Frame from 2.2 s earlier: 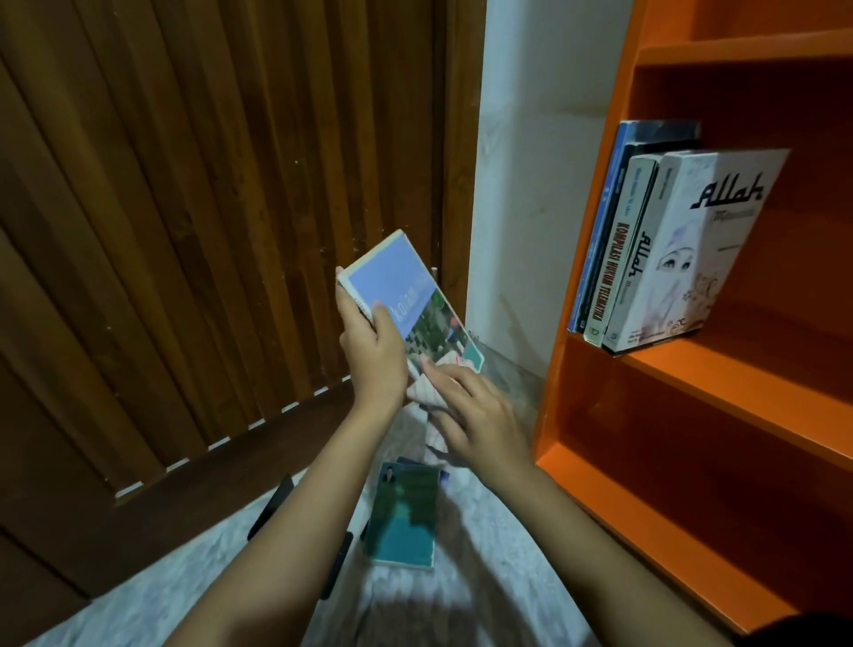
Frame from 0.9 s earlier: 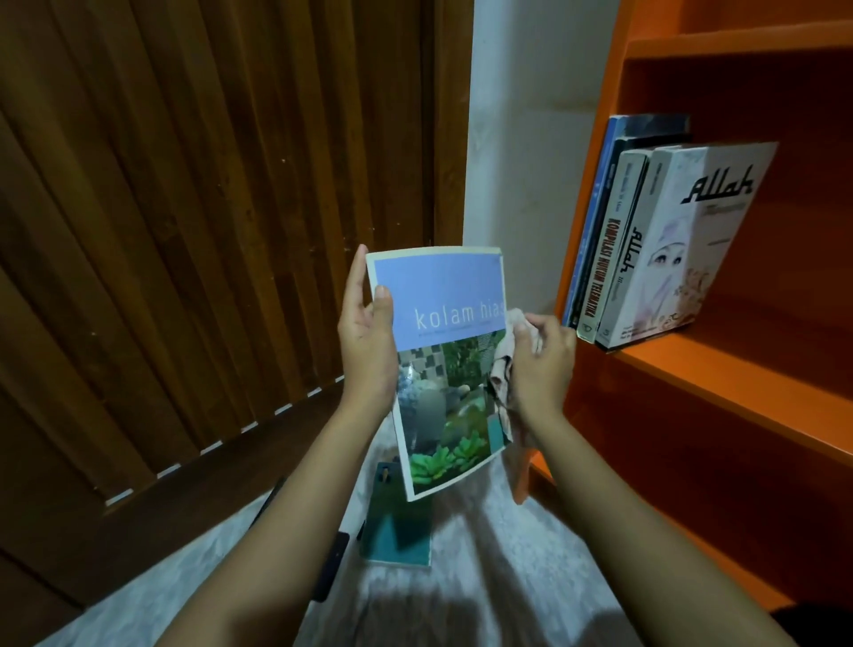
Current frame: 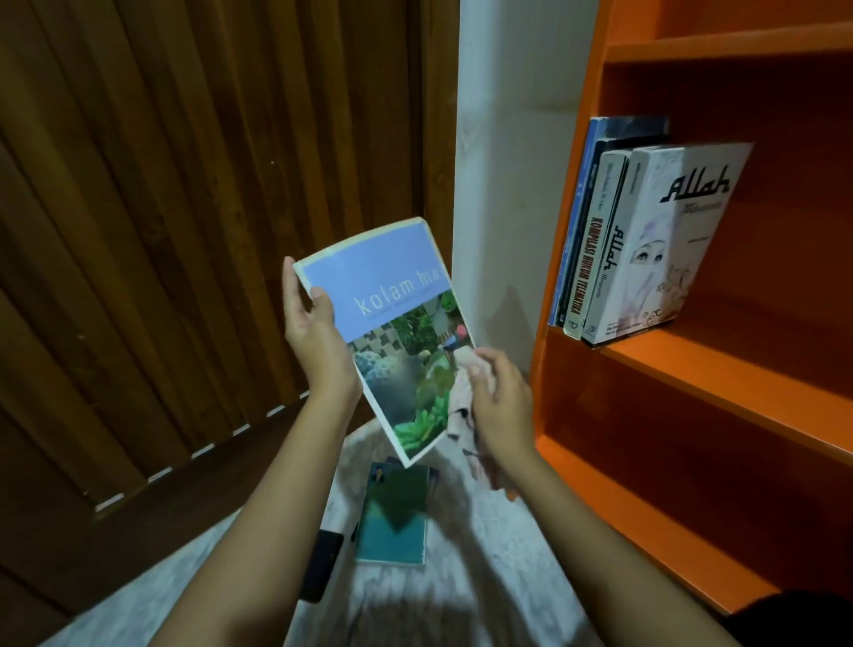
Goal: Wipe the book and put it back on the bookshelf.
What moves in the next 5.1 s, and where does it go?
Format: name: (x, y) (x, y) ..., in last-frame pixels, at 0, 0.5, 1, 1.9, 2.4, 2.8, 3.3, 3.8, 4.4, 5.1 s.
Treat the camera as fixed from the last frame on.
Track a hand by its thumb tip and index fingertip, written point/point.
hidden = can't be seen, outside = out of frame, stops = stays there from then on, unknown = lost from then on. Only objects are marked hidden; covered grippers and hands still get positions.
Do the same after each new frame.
lavender 'kolam hias' book with garden photo: (396, 334) (577, 283) (669, 252) (659, 261) (661, 257) (679, 250) (672, 251) stops
teal 'Arbitrase Online' book: (395, 515) (395, 515) (395, 515) (395, 515) (395, 515) (395, 515) (395, 515) (395, 515) (386, 483) (378, 464)
pink-and-white striped cloth: (465, 407) (647, 305) (721, 268) (698, 300) (709, 306) (730, 273) (531, 266) (437, 450) (421, 541) (418, 529)
left hand: (317, 287)/(290, 262) (534, 187)/(525, 129) (667, 177)/(650, 121) (658, 207)/(638, 149) (661, 206)/(641, 147) (651, 182)/(627, 122) (452, 243)/(435, 207) (375, 420)/(364, 406) (366, 510)/(357, 501) (354, 481)/(353, 477)
right hand: (474, 363)/(468, 351) (680, 246)/(680, 225) (766, 226)/(771, 204) (735, 256)/(735, 242) (749, 265)/(749, 247) (775, 221)/(785, 197) (536, 208)/(535, 189) (432, 416)/(432, 405) (418, 511)/(420, 507) (416, 506)/(418, 483)

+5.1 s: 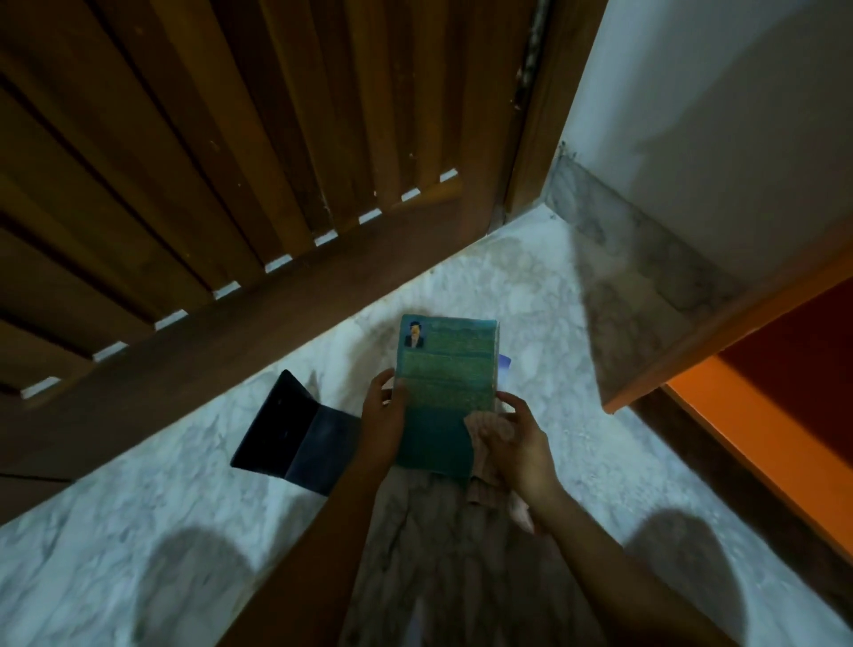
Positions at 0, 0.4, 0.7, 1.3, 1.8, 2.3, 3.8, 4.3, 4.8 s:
teal 'Arbitrase Online' book: (446, 394) (503, 284) outside hidden hidden hidden hidden hidden hidden
pink-and-white striped cloth: (488, 458) (588, 401) (755, 388) hidden hidden (704, 483) outside hidden hidden
left hand: (398, 381)/(396, 370) (396, 259)/(398, 209) (609, 12)/outside unknown
right hand: (488, 425)/(492, 393) (582, 332)/(600, 310) (767, 275)/(815, 248) unknown

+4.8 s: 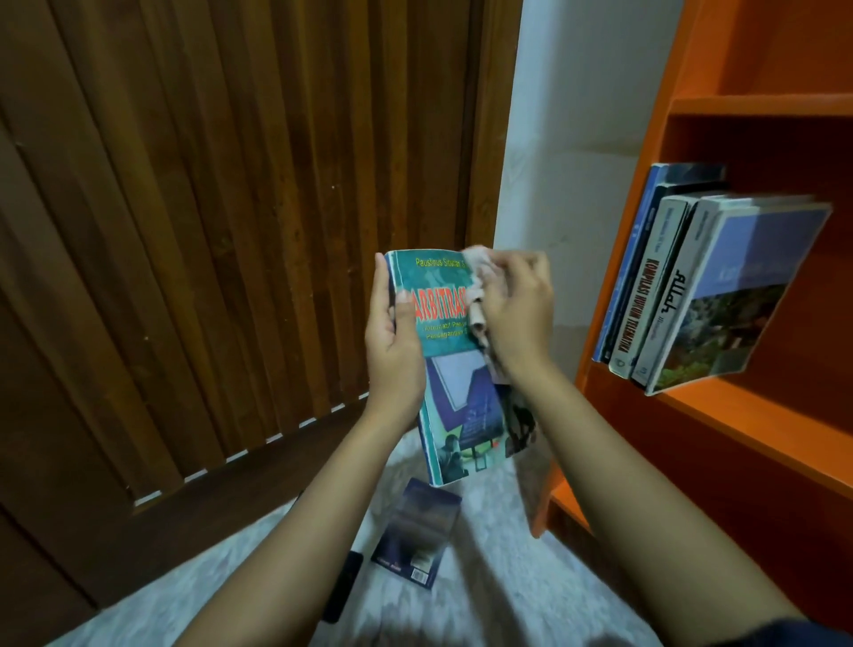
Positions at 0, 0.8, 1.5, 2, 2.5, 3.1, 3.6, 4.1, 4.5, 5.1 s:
teal 'Arbitrase Online' book: (449, 363) (395, 330) (719, 316) (801, 304) (764, 301) (770, 303) (765, 304) (757, 306) (747, 301) (761, 305)
pink-and-white striped cloth: (482, 307) (436, 422) (749, 412) (802, 387) (751, 382) (765, 388) (755, 387) (770, 387) (740, 385) (760, 390)
left hand: (400, 296)/(379, 256) (327, 313)/(300, 295) (640, 233)/(629, 185) (764, 268)/(716, 219) (732, 300)/(710, 238) (732, 297)/(705, 238) (718, 305)/(705, 252) (721, 310)/(699, 257) (711, 314)/(697, 260) (716, 317)/(695, 263)
right hand: (489, 268)/(485, 266) (439, 396)/(435, 385) (743, 338)/(759, 303) (811, 324)/(824, 302) (760, 342)/(781, 308) (782, 346)/(805, 314) (763, 336)/(793, 304) (777, 345)/(779, 319) (758, 341)/(769, 315) (779, 347)/(795, 320)

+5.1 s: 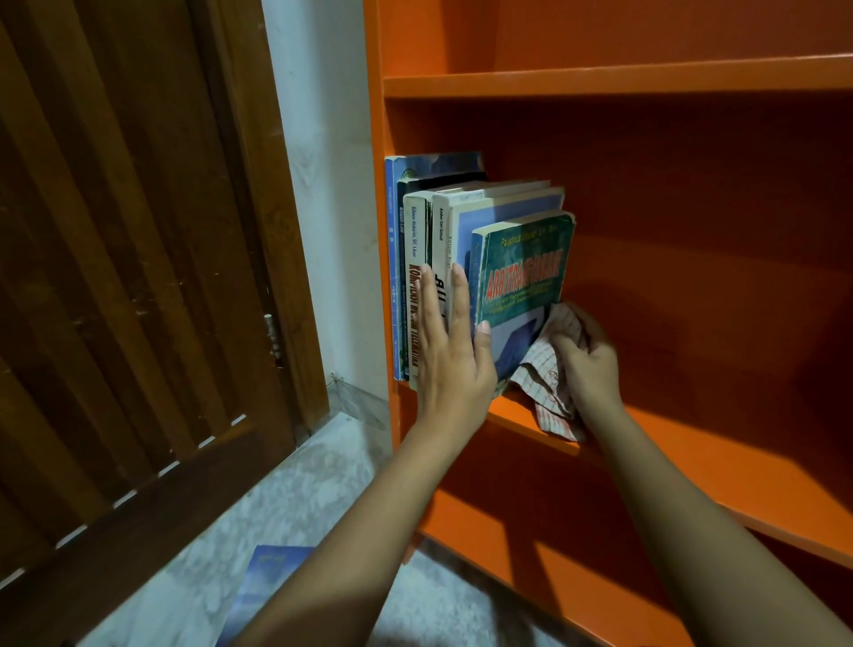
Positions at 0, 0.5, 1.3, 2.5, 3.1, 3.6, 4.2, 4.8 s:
blue paperback with yellow sun: (267, 584) (267, 584) (267, 584) (271, 599) (259, 608) (251, 599) (199, 487) (186, 439)
pink-and-white striped cloth: (546, 378) (548, 382) (420, 315) outside outside outside (217, 440) (234, 461)
left hand: (482, 320)/(449, 265) (480, 321)/(446, 267) (275, 310)/(264, 271) (237, 640)/(228, 624) outside/(222, 634) (220, 609)/(206, 590) (157, 469)/(130, 421) (142, 426)/(101, 375)
right hand: (554, 333)/(563, 304) (554, 335)/(561, 305) (414, 246)/(419, 213) (285, 614)/(300, 604) (278, 612)/(281, 629) (284, 606)/(280, 597) (218, 377)/(223, 360) (240, 406)/(236, 395)

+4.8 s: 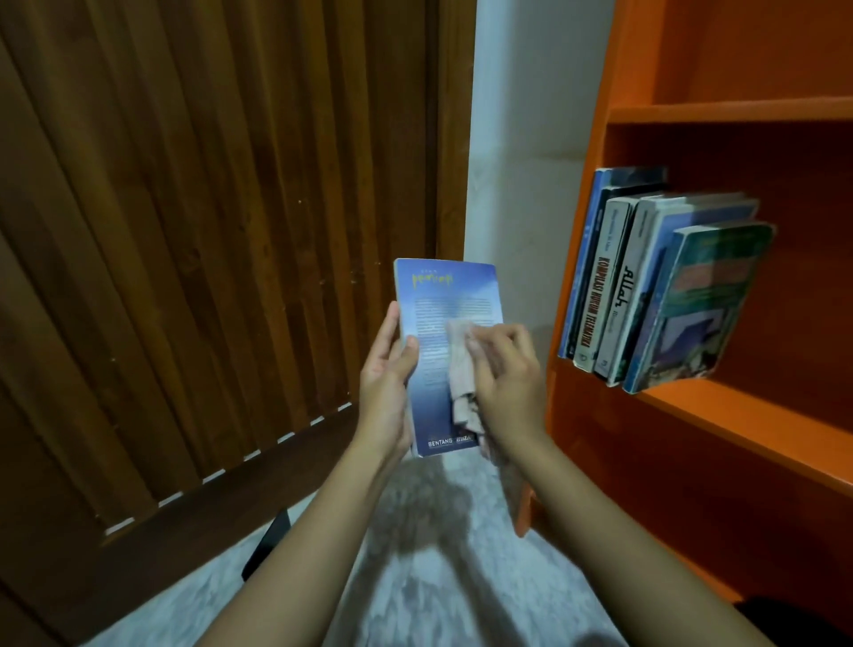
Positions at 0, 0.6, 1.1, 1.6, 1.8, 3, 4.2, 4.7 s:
blue paperback with yellow sun: (446, 355) (401, 348) (422, 351) (391, 340) (384, 350) (394, 372) (756, 335) (761, 279)
pink-and-white striped cloth: (465, 380) (481, 412) (470, 434) (429, 432) (434, 431) (430, 416) (752, 378) (738, 344)
left hand: (420, 341)/(403, 305) (366, 341)/(346, 316) (385, 354)/(371, 319) (403, 338)/(363, 304) (355, 324)/(328, 299) (355, 326)/(330, 302) (678, 266)/(656, 205) (721, 285)/(687, 227)
right hand: (475, 342)/(470, 334) (485, 368)/(475, 353) (447, 402)/(475, 344) (425, 438)/(425, 376) (418, 412)/(430, 366) (439, 378)/(429, 362) (762, 299)/(798, 258) (762, 287)/(777, 255)

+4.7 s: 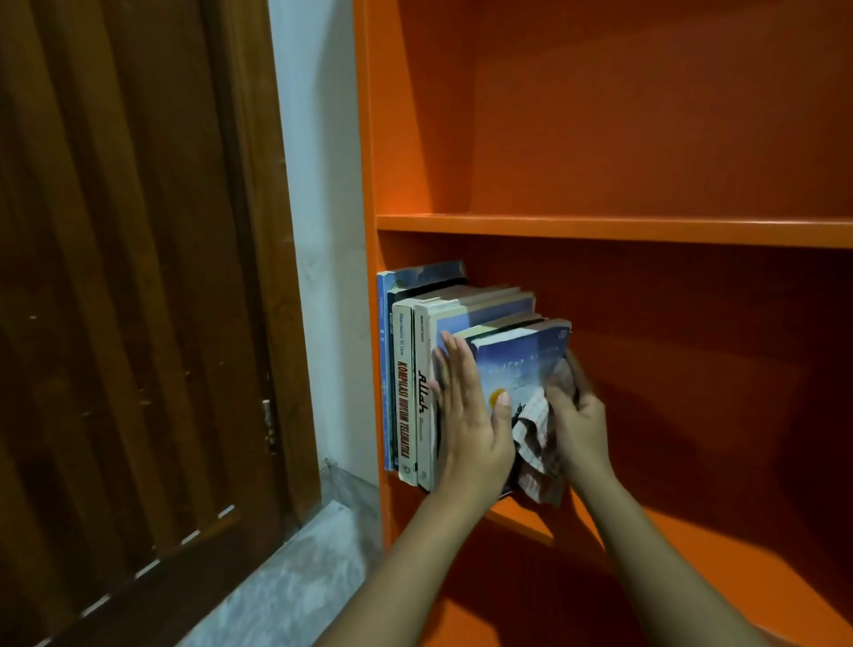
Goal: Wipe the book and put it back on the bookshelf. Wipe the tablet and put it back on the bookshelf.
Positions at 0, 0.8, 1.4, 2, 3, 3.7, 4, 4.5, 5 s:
blue paperback with yellow sun: (517, 394) (504, 388) (495, 384) (502, 393) (505, 399) stops
pink-and-white striped cloth: (537, 440) (518, 439) (511, 444) (538, 457) (313, 444) outside outside (241, 617) (295, 614)
black L-shaped bookend (tablet-like): hidden hidden hidden hidden hidden outside outside (178, 635) (199, 609)
left hand: (502, 389)/(453, 338) (483, 398)/(439, 344) (483, 401)/(446, 357) (488, 416)/(451, 361) (240, 441)/(233, 401) outside outside (78, 604)/(87, 552) (116, 586)/(136, 535)
right hand: (546, 378)/(550, 349) (531, 378)/(530, 367) (518, 379)/(515, 362) (550, 408)/(558, 386) (306, 374)/(310, 347) outside outside (230, 567)/(224, 566) (254, 622)/(248, 623)

